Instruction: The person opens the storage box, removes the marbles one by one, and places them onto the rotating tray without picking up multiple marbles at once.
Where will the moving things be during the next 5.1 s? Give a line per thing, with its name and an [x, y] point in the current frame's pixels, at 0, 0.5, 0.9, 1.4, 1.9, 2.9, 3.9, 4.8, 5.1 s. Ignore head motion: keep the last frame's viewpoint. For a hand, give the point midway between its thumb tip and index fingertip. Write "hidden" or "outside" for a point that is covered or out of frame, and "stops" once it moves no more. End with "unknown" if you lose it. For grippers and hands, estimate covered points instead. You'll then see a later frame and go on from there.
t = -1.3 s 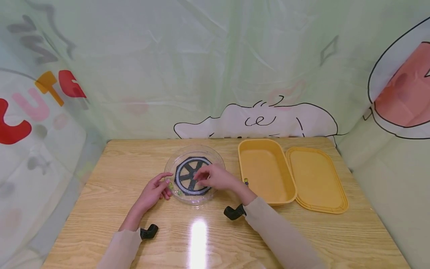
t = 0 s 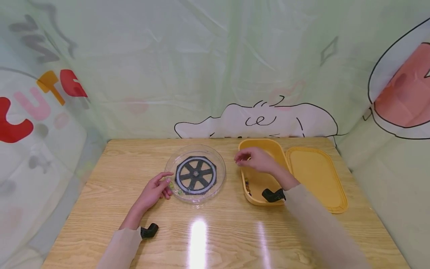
yellow glass marble: [246, 179] [246, 179] [246, 179] [247, 178] [249, 175] [240, 164] [205, 176] [177, 191] hidden
right hand: [246, 163] [258, 171] [259, 179] [257, 180] [259, 175] [249, 167] [215, 176] [248, 166] [259, 170]

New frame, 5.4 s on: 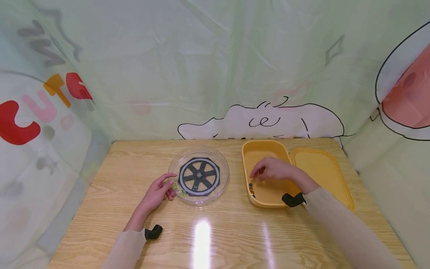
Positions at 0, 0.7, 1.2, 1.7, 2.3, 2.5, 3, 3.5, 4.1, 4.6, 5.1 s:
light blue glass marble: [251, 185] [251, 185] [251, 185] [251, 185] [248, 167] [247, 167] [247, 167] [247, 167] [246, 163] [240, 159] [221, 165]
right hand: [264, 178] [267, 195] [265, 186] [260, 168] [256, 169] [257, 169] [257, 169] [257, 170] [258, 164] [250, 161] [231, 167]

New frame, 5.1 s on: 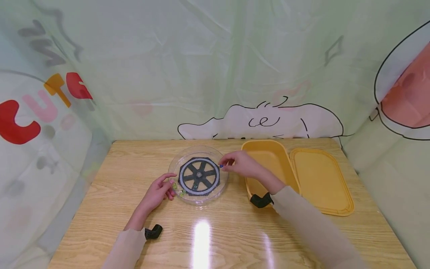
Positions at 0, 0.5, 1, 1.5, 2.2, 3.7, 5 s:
light blue glass marble: [221, 166] [196, 193] stops
red-orange glass marble: [247, 170] [247, 170] [247, 170] [247, 170] [246, 167] [231, 161] [202, 187]
right hand: [231, 167] [236, 164] [253, 160] [256, 168] [255, 170] [241, 163] [226, 174]

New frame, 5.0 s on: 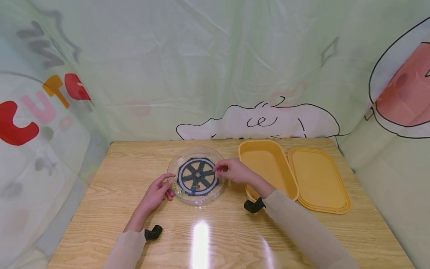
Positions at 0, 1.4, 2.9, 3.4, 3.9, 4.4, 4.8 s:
brown glass marble: [252, 192] [252, 192] [249, 182] [249, 179] [249, 173] [235, 170] [218, 175]
right hand: [225, 174] [256, 160] [257, 180] [257, 177] [257, 173] [245, 172] [228, 175]

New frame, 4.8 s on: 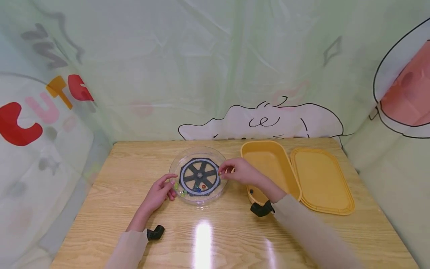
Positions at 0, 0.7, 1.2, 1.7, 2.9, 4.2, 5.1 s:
right hand: [230, 175] [223, 177] [246, 168] [261, 180] [264, 188] [267, 195] [260, 185]

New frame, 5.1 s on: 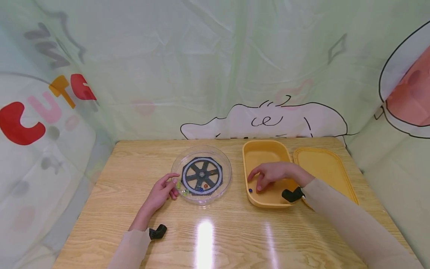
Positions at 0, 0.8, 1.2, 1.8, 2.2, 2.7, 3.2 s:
dark blue glass marble: [251, 190] [249, 174] [247, 160] [245, 156] [245, 157] [245, 152] [217, 164]
right hand: [263, 185] [258, 178] [262, 158] [254, 157] [254, 159] [253, 153] [227, 166]

